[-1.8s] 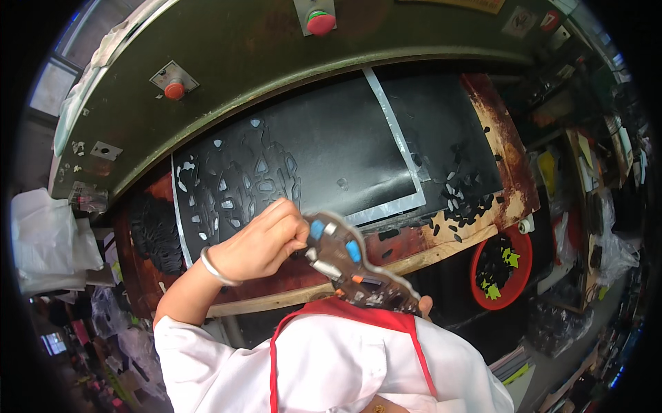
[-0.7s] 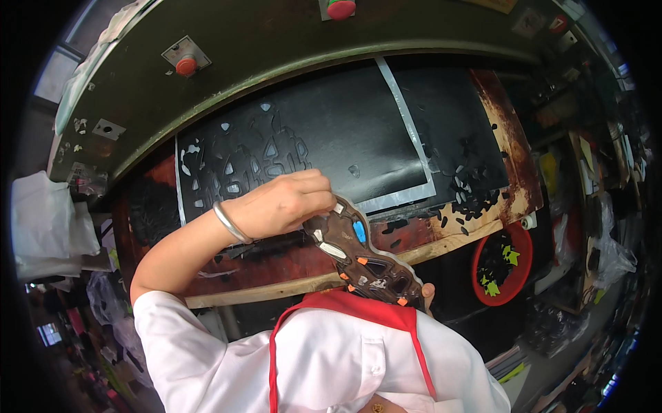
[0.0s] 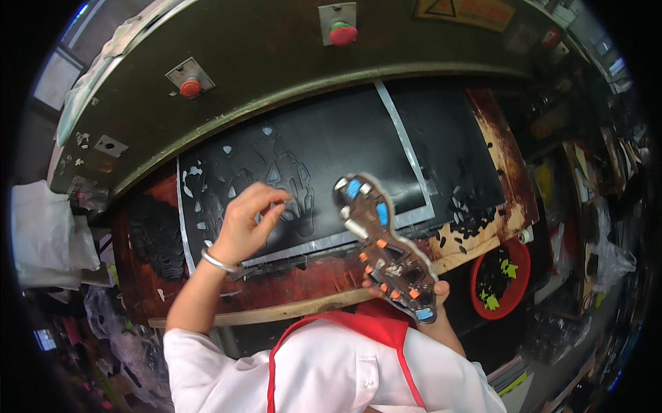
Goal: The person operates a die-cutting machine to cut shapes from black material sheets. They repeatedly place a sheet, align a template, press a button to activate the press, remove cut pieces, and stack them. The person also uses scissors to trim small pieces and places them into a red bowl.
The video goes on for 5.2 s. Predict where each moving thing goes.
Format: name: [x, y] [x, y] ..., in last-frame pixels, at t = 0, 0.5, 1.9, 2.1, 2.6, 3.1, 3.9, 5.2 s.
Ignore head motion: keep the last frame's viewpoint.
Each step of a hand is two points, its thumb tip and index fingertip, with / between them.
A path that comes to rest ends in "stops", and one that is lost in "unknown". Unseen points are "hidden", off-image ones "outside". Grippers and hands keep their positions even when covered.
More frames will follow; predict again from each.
sole-shaped cutting die: [385, 248] [342, 145] hidden hidden [295, 113] [293, 143] [410, 176] [371, 134]
red wooden sliding table board: [321, 281] [321, 281] [298, 201] [295, 194] [309, 251] [343, 297] stops
left hand: [279, 210]/[285, 201] [386, 265]/[393, 246] [256, 200]/[254, 195] [262, 206]/[257, 198] [276, 241]/[274, 235] [322, 253]/[312, 221] [360, 203]/[353, 182] [346, 243]/[349, 213]
right hand: [446, 287]/[383, 241] [376, 214]/[384, 162] [349, 118]/[380, 97] [331, 184]/[335, 176] [331, 179]/[340, 134] [344, 221]/[369, 168] [475, 241]/[458, 189] [393, 210]/[406, 165]

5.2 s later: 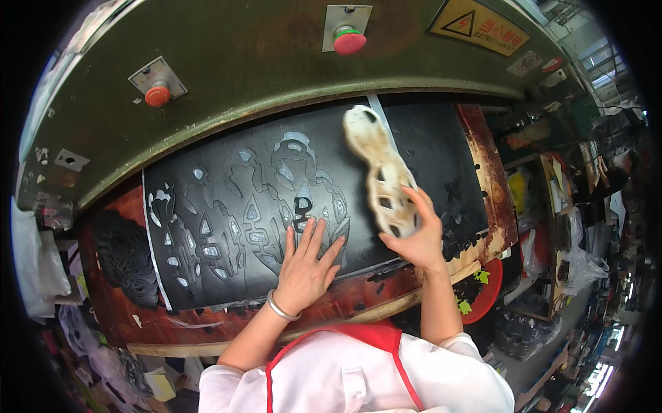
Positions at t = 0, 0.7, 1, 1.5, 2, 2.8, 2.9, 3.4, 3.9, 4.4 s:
sole-shaped cutting die: [383, 172] [373, 155] [365, 119] [365, 119] [365, 119] [418, 220] [427, 221] [492, 266] [485, 270] [482, 261]
black material sheet: [274, 201] [274, 201] [274, 201] [274, 201] [274, 201] [287, 236] [287, 237] [326, 233] stops
red wooden sliding table board: [331, 301] [318, 295] [308, 278] [300, 227] [297, 225] [291, 311] stops
bunch of black cut pieces: hidden hidden hidden hidden hidden hidden hidden [448, 223] [434, 234] [373, 231]
left hand: [334, 266]/[339, 236] [277, 320]/[280, 307] [270, 295]/[271, 283] [255, 236]/[255, 229] [264, 260]/[259, 251] [174, 324]/[174, 331] [175, 326]/[175, 333] [251, 293]/[243, 278] [382, 242]/[391, 226] [338, 228]/[350, 215]
right hand: [385, 235]/[401, 189] [367, 204]/[396, 161] [382, 140]/[419, 119] [364, 106]/[420, 85] [342, 239]/[345, 224] [420, 268]/[434, 221] [430, 269]/[440, 224] [495, 292]/[481, 254] [495, 293]/[476, 260] [491, 287]/[472, 260]

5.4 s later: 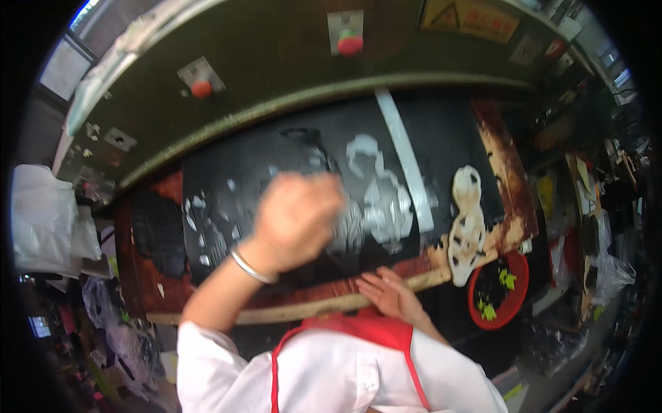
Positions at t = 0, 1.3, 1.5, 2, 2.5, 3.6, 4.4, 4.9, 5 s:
black material sheet: [300, 170] [269, 204] [290, 203] [268, 206] [279, 207] [263, 202] [266, 201] [303, 196] [307, 192]
bunch of black cut pieces: [316, 155] [241, 228] [165, 190] [167, 231] [130, 153] [106, 209] [83, 241] [103, 273] [113, 273]
left hand: [321, 220]/[334, 203] [310, 254]/[314, 243] [158, 158]/[173, 148] [250, 261]/[250, 252] [79, 157]/[88, 151] [77, 199]/[87, 197] [61, 225]/[66, 226] [154, 265]/[150, 267] [173, 271]/[167, 269]
right hand: [384, 283]/[377, 273] [340, 268]/[327, 255] [347, 255]/[336, 250] [297, 280]/[285, 269] [307, 266]/[291, 264] [264, 275]/[256, 281] [308, 296]/[305, 291] [392, 259]/[391, 259] [400, 257]/[398, 251]

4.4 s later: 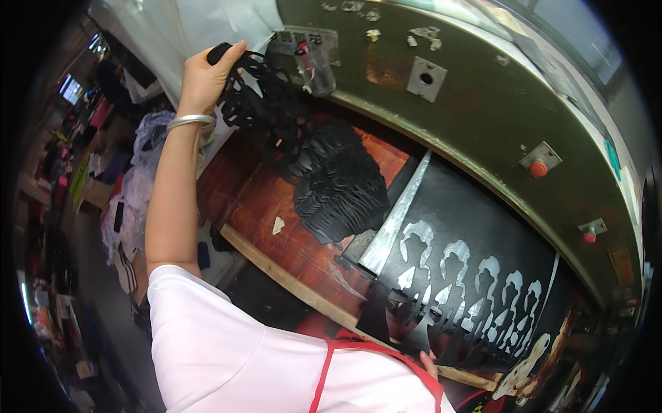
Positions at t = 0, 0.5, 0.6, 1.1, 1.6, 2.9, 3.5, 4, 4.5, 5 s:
bunch of black cut pieces: [259, 98] [261, 174] [267, 184] [331, 189] stops
green-handled scissors: [611, 155] [611, 155] [611, 155] [611, 155] [611, 155] [611, 155] [611, 155] [611, 155] [612, 183] [486, 324]
purple foam piece: hidden hidden hidden hidden hidden hidden hidden hidden [626, 174] [473, 311]
left hand: [245, 43]/[243, 52] [300, 211]/[295, 209] [310, 233]/[306, 226] [421, 309]/[420, 309] [621, 306]/[625, 309] [639, 209]/[638, 206] [638, 208]/[638, 200] unknown
right hand: [421, 354]/[416, 347] [477, 361]/[472, 359] [484, 364]/[481, 358] [441, 371]/[440, 378] [444, 379]/[447, 375] [539, 342]/[542, 341] [540, 333]/[547, 330] [543, 341]/[545, 339] [541, 348]/[542, 347] [477, 342]/[501, 324]

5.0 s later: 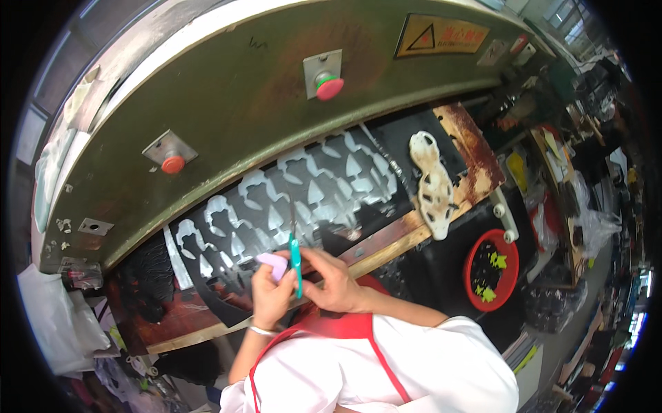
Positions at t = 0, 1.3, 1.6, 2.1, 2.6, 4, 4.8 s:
green-handled scissors: [295, 258] [342, 234] [336, 263] [310, 263] [298, 268] hidden [231, 4]
purple foam piece: [272, 263] [282, 228] [290, 212] [297, 218] [288, 222] [143, 44] hidden
tiny purple foam snippet: hidden hidden hidden hidden hidden [192, 182] [334, 184]
left hand: [290, 267]/[287, 252] [269, 245]/[276, 233] [271, 239]/[270, 227] [274, 246]/[271, 238] [265, 251]/[264, 245] [193, 187]/[190, 181] [329, 190]/[327, 185]
right hand: [297, 281]/[297, 246] [344, 243]/[343, 214] [319, 283]/[322, 241] [296, 288]/[290, 248] [283, 291]/[278, 261] [190, 15]/[210, 12] [422, 235]/[440, 194]

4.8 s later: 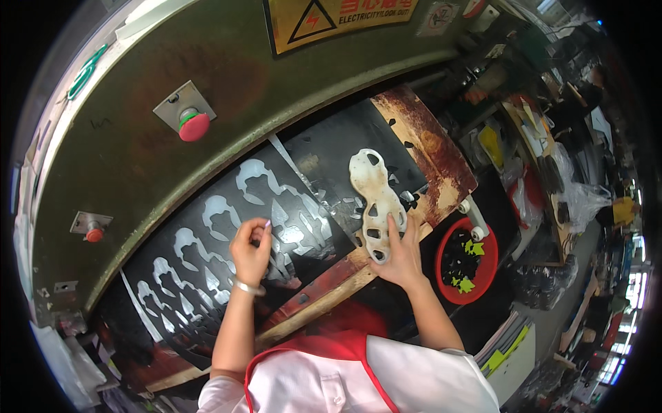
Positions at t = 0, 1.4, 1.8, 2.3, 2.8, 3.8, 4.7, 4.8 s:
sole-shaped cutting die: [379, 204] [272, 282] [220, 318] [244, 314] [274, 312] [272, 311] [191, 296] [187, 295]
tiny purple foam snippet: [268, 223] [256, 262] [221, 282] hidden hidden hidden [156, 267] [153, 270]
left hand: [263, 231]/[260, 227] [250, 269]/[250, 260] [217, 284]/[215, 277] [219, 278]/[218, 274] [237, 281]/[237, 275] [257, 336]/[253, 332] [192, 332]/[190, 325] [172, 319]/[166, 310]
right hand: [374, 260]/[392, 217] [366, 315]/[309, 259] [290, 339]/[253, 292] [290, 338]/[257, 318] [292, 339]/[269, 315] [326, 337]/[287, 297] [217, 337]/[202, 276] [209, 333]/[196, 279]

